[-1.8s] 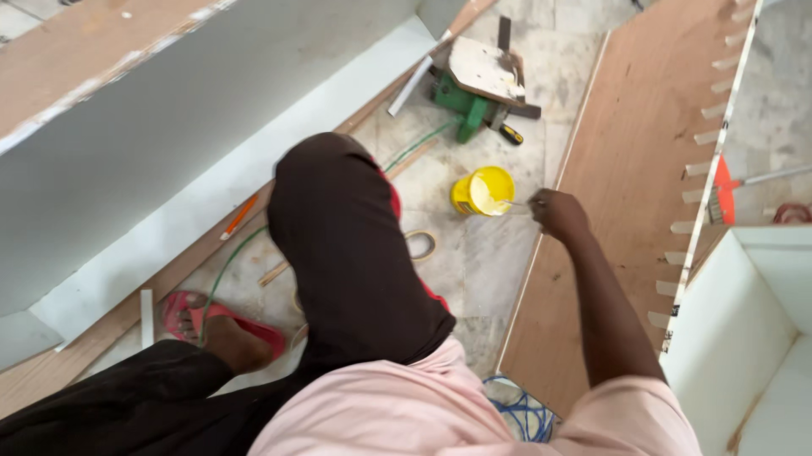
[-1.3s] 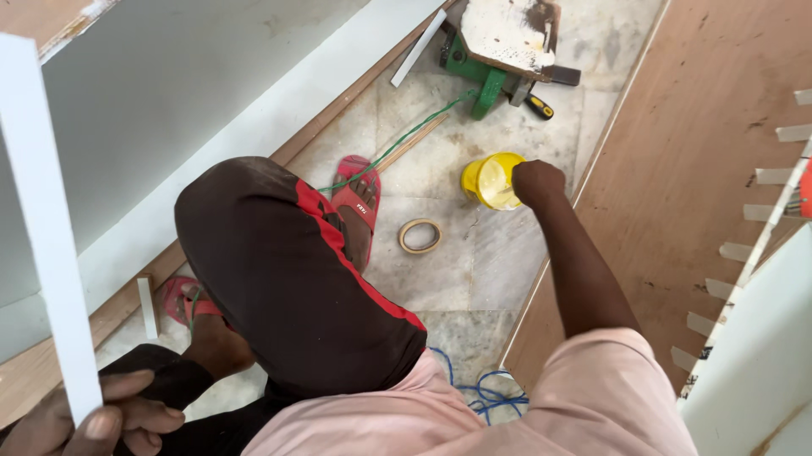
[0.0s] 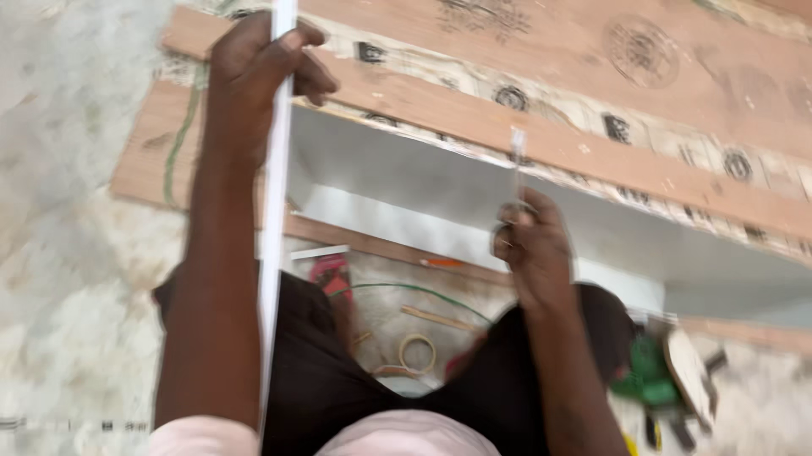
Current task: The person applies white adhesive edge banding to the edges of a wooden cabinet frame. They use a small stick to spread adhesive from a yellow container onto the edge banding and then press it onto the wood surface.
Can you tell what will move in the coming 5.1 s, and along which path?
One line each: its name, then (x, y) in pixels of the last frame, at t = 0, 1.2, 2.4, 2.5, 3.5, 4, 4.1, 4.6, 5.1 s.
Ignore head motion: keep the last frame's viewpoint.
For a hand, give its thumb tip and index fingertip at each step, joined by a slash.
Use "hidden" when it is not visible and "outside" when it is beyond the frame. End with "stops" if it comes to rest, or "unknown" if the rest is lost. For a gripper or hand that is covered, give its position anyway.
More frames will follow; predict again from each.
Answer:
long white edge banding strip: (274, 203) (200, 167) (203, 163) (205, 163) (212, 161) (214, 162) (209, 160) stops
small white glue stick: (518, 165) hidden hidden hidden hidden (372, 111) (386, 112) (351, 103) (350, 138)
left hand: (297, 42)/(318, 42) (158, 28)/(195, 15) (167, 22)/(202, 11) (172, 20)/(206, 14) (186, 14)/(223, 14) (189, 16)/(223, 9) (178, 14)/(212, 7) (171, 14)/(209, 11) (169, 13)/outside
right hand: (520, 221)/(521, 196) (327, 116)/(312, 111) (345, 93)/(324, 81) (323, 90)/(306, 59) (361, 97)/(345, 78) (398, 94)/(374, 94) (413, 90)/(386, 92) (380, 148)/(367, 118) (361, 182)/(357, 157)

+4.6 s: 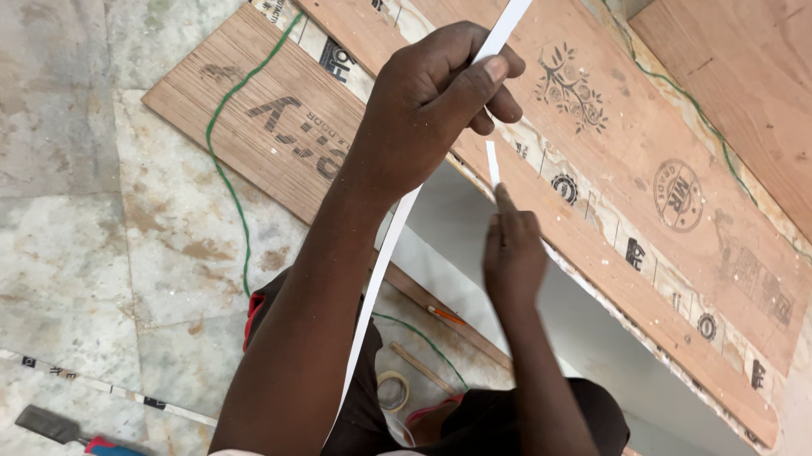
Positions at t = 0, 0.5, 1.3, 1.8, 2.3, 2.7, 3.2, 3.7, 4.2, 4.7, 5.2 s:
small white glue stick: (494, 167) (468, 194) (473, 183) (444, 154) (457, 155) (468, 156) (468, 169) (469, 150) (475, 175) (463, 174) (447, 161)
left hand: (491, 62)/(510, 70) (489, 59)/(514, 57) (486, 57)/(514, 37) (470, 50)/(498, 43) (476, 45)/(506, 45) (483, 55)/(511, 20) (486, 56)/(514, 37) (485, 51)/(513, 29) (487, 46)/(514, 43) (488, 57)/(513, 57) (487, 59)/(514, 57)
right hand: (496, 223)/(502, 190) (456, 240)/(464, 214) (485, 222)/(482, 196) (443, 190)/(449, 160) (458, 164)/(443, 144) (451, 204)/(466, 175) (456, 218)/(463, 190) (459, 200)/(467, 173) (472, 230)/(477, 197) (462, 220)/(466, 189) (451, 201)/(451, 174)

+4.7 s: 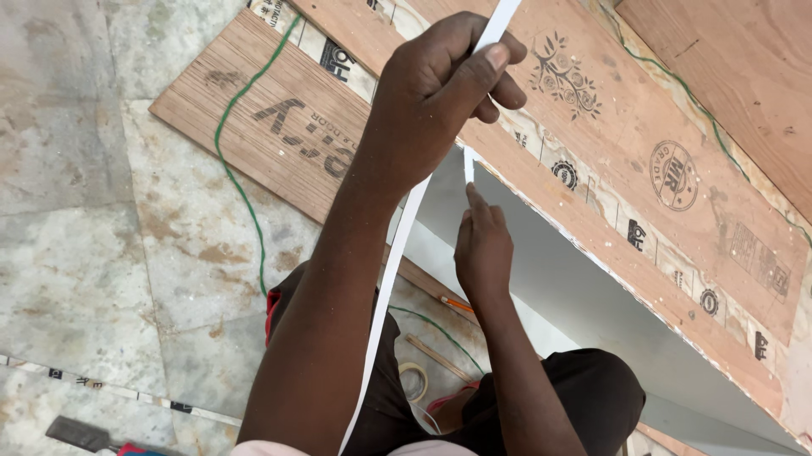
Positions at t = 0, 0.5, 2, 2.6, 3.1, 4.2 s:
long white edge banding strip: (419, 190) (420, 192) (419, 193) (426, 192) (425, 198) (444, 155)
small white glue stick: (469, 168) (453, 157) (518, 194) (498, 182) (522, 203) (483, 180)
left hand: (494, 53)/(516, 51) (494, 55)/(518, 51) (500, 60)/(525, 58) (509, 72)/(530, 66) (512, 73)/(529, 77) (494, 90)/(504, 92)
right hand: (471, 213)/(473, 183) (459, 195)/(457, 169) (561, 194)/(538, 193) (531, 206)/(514, 194) (546, 240)/(537, 216) (478, 227)/(482, 197)

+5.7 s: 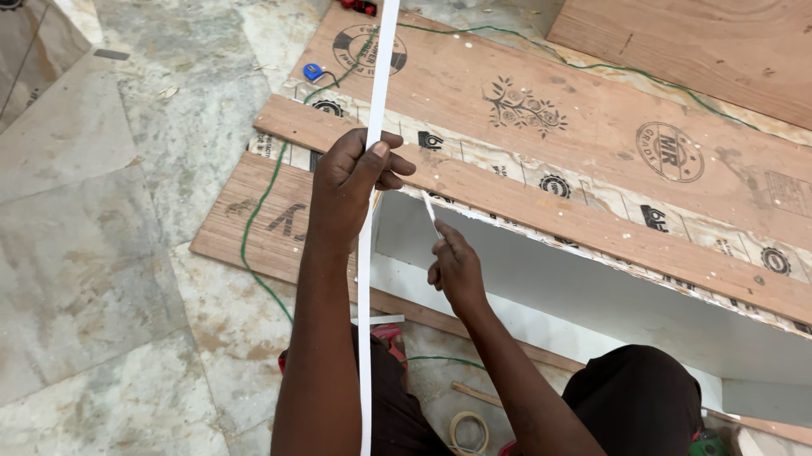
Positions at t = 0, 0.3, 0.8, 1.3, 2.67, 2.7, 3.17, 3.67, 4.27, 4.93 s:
long white edge banding strip: (369, 203) (359, 205) (360, 213) (358, 214) (401, 217) (411, 221) (572, 328) outside (556, 285) hidden
small white glue stick: (431, 213) (405, 200) (400, 192) (403, 191) (503, 225) (511, 230) outside outside (726, 334) outside
left hand: (379, 144)/(395, 141) (367, 142)/(385, 139) (369, 140)/(386, 139) (370, 139)/(388, 137) (418, 144)/(437, 139) (434, 148)/(452, 143) (609, 318)/(616, 314) outside (574, 283)/(570, 264) (506, 235)/(486, 221)
right hand: (441, 242)/(439, 222) (424, 223)/(413, 205) (420, 207)/(407, 191) (426, 211)/(414, 192) (535, 247)/(519, 235) (542, 253)/(528, 240) outside outside (711, 352)/(712, 342) outside

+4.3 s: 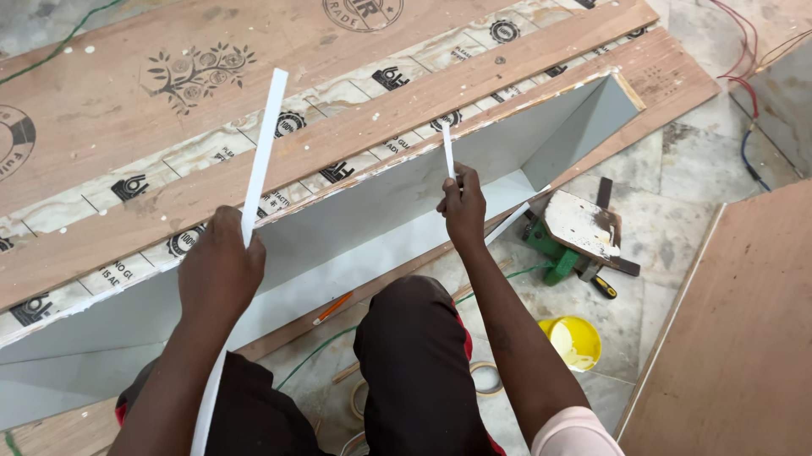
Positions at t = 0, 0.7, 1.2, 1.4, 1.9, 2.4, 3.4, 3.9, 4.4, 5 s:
long white edge banding strip: (241, 260) hidden hidden hidden outside (92, 303) outside outside outside outside
small white glue stick: (449, 155) (635, 115) (609, 93) (599, 85) (573, 77) (237, 191) (307, 180) (321, 171) (269, 181) (241, 206)
wooden cabinet frame with white interior: (349, 234) (349, 234) (361, 221) (305, 247) (212, 275) stops
left hand: (259, 241)/(236, 229) (178, 243)/(150, 246) unknown
right hand: (449, 181)/(449, 169) (623, 127)/(612, 129) (645, 78)/(628, 79) (585, 96)/(581, 96) (562, 103)/(547, 88) (268, 226)/(246, 201) (320, 200)/(312, 178) (336, 204)/(330, 179) (285, 218)/(282, 191) (255, 240)/(247, 218)

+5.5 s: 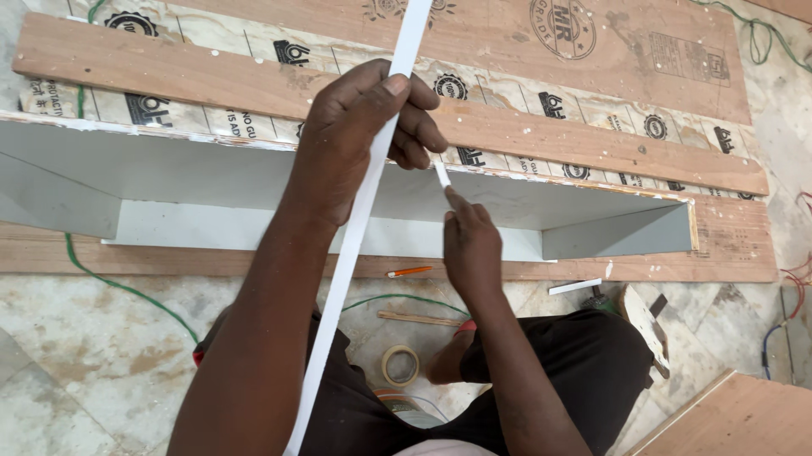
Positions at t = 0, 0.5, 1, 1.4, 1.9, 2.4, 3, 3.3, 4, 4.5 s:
long white edge banding strip: (362, 209) (360, 216) (359, 219) (451, 239) (531, 256) (525, 257) (520, 250) (520, 257) (584, 355) (583, 361)
small white glue stick: (443, 175) (432, 178) (473, 149) (582, 236) (706, 334) (624, 176) (595, 189) (582, 215) (571, 341) (566, 402)
left hand: (396, 82)/(425, 101) (395, 82)/(430, 103) (398, 82)/(430, 103) (442, 94)/(464, 99) (555, 245)/(569, 236) (548, 244)/(554, 240) (543, 237)/(553, 232) (535, 247)/(548, 234) (595, 356)/(598, 354) (600, 358)/(606, 354)
right hand: (449, 214)/(448, 187) (432, 216)/(432, 186) (469, 192)/(471, 165) (409, 212)/(407, 189) (702, 355)/(700, 335) (608, 205)/(622, 185) (597, 220)/(599, 200) (601, 256)/(597, 235) (550, 384)/(545, 385) (575, 411)/(572, 409)

